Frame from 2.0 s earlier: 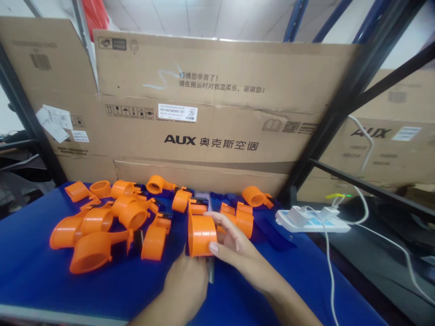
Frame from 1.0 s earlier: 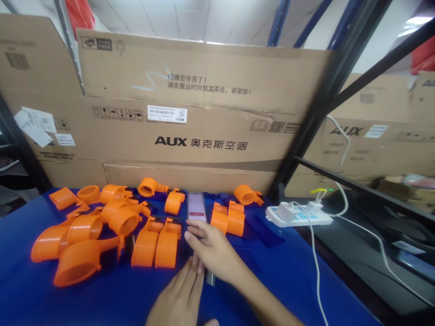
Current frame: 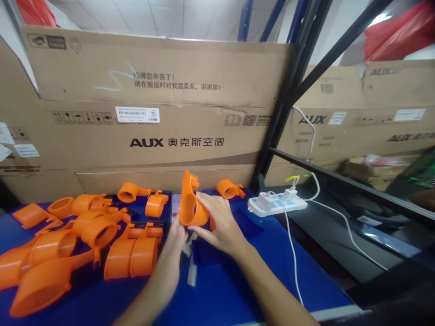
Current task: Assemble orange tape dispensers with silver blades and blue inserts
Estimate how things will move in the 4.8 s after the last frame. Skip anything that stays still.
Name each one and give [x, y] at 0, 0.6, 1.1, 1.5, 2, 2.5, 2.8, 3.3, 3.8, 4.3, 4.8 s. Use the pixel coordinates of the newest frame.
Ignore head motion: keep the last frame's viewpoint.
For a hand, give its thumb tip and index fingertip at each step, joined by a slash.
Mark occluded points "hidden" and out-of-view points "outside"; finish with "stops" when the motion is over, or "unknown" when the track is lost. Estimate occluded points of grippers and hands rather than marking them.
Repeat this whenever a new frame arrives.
orange tape dispenser: [192, 205] [181, 210] [181, 219] [180, 220] [182, 226] [181, 233] [181, 233] [181, 234] [185, 244] [182, 249] [180, 251]
silver blade: [192, 274] [192, 274] [192, 274] [188, 276] hidden hidden hidden hidden [214, 204] [210, 204] [207, 206]
left hand: [182, 225]/[185, 209] [175, 203]/[172, 193] [167, 205]/[175, 196] [166, 205]/[177, 197] [166, 206]/[178, 200] [171, 207]/[187, 211] [172, 207]/[188, 214] [172, 208]/[186, 213] [184, 213]/[192, 220] [181, 213]/[193, 227] [180, 213]/[191, 229]
right hand: [193, 228]/[196, 195] [192, 259]/[193, 255] [205, 259]/[198, 255] [198, 263]/[197, 267] unknown

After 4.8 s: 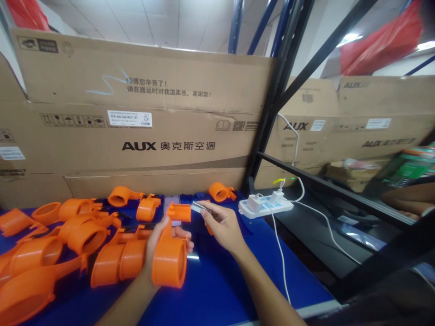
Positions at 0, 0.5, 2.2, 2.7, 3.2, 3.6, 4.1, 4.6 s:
orange tape dispenser: [170, 253] [172, 253] hidden hidden [161, 242] [181, 253] [181, 258] [177, 256]
silver blade: [198, 208] [199, 210] [179, 201] [169, 198] [159, 195] [185, 206] [184, 209] [174, 210]
right hand: [202, 209]/[197, 203] [203, 209]/[197, 204] [195, 214]/[188, 207] [160, 272]/[163, 253] [188, 222]/[189, 220] [196, 213]/[195, 208] [194, 214]/[192, 209] [197, 206]/[192, 200]

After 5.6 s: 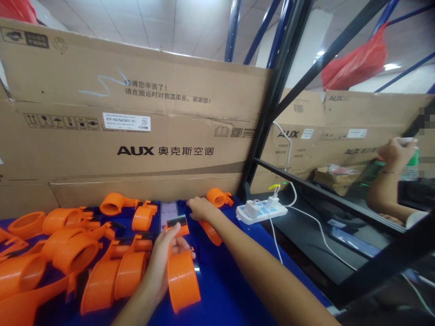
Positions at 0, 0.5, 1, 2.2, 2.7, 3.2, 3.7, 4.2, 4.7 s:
orange tape dispenser: [182, 273] [186, 267] [186, 268] [184, 275] [184, 274] [183, 275] [195, 286] [191, 277] [192, 285]
black plastic blade strip: [177, 223] [176, 221] [175, 222] [179, 226] [178, 224] [179, 224] [185, 228] hidden hidden
small blue plastic insert: hidden hidden [199, 201] [192, 224] [190, 224] [191, 224] [194, 223] [185, 227] [186, 230]
left hand: [183, 220]/[179, 236] [183, 224]/[179, 226] [185, 225]/[176, 217] [187, 230]/[179, 220] [185, 229]/[178, 216] [186, 229]/[175, 212] [194, 235]/[178, 219] [190, 234]/[185, 215] [189, 232]/[188, 222]
right hand: [189, 213]/[189, 207] [190, 208]/[186, 208] [194, 198]/[194, 199] [193, 235]/[198, 235] [191, 233]/[196, 236] [192, 233]/[197, 234] [197, 221]/[186, 219] [188, 223]/[187, 216] [189, 223]/[194, 223]

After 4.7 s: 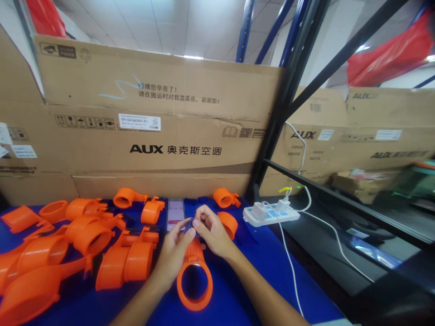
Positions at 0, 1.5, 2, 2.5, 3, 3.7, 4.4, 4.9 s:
orange tape dispenser: [194, 276] [188, 266] [188, 266] [189, 267] [188, 267] [183, 262] [183, 260] [192, 251]
small blue plastic insert: [191, 225] [177, 220] [176, 219] [178, 220] [174, 218] [165, 218] [162, 217] [171, 220]
translucent blue plastic plate: hidden hidden hidden hidden [208, 236] [200, 234] [199, 220] [198, 216]
left hand: [193, 227]/[193, 218] [182, 219]/[185, 218] [182, 219]/[184, 218] [183, 220]/[185, 219] [178, 218]/[195, 220] [170, 214]/[185, 216] [165, 214]/[186, 209] [176, 219]/[180, 209]

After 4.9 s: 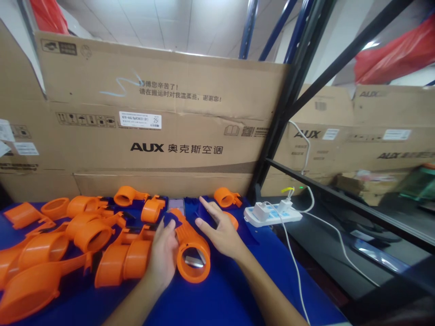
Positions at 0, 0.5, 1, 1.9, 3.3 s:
orange tape dispenser: [191, 251] [195, 244] [195, 242] [183, 221] [201, 230]
small blue plastic insert: [171, 219] [179, 227] [178, 228] hidden hidden
translucent blue plastic plate: [198, 216] [198, 222] [200, 223] [196, 230] [216, 221]
left hand: [175, 218]/[179, 208] [185, 224]/[173, 206] [183, 225]/[173, 206] [185, 225]/[173, 211] [205, 247]/[200, 225]
right hand: [197, 217]/[198, 197] [194, 228]/[190, 208] [193, 230]/[190, 211] [187, 241]/[191, 213] unknown

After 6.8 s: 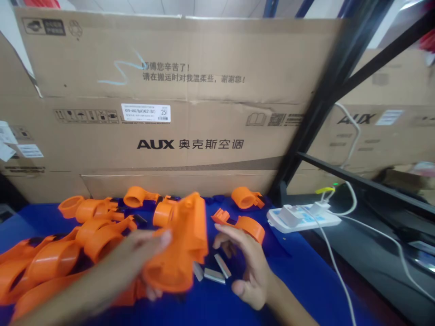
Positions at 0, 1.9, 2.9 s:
orange tape dispenser: hidden [160, 252] [186, 279]
silver blade: [223, 265] [221, 265] [229, 227]
right hand: [237, 287]/[219, 226] [210, 268]/[209, 260] [225, 229]/[217, 218]

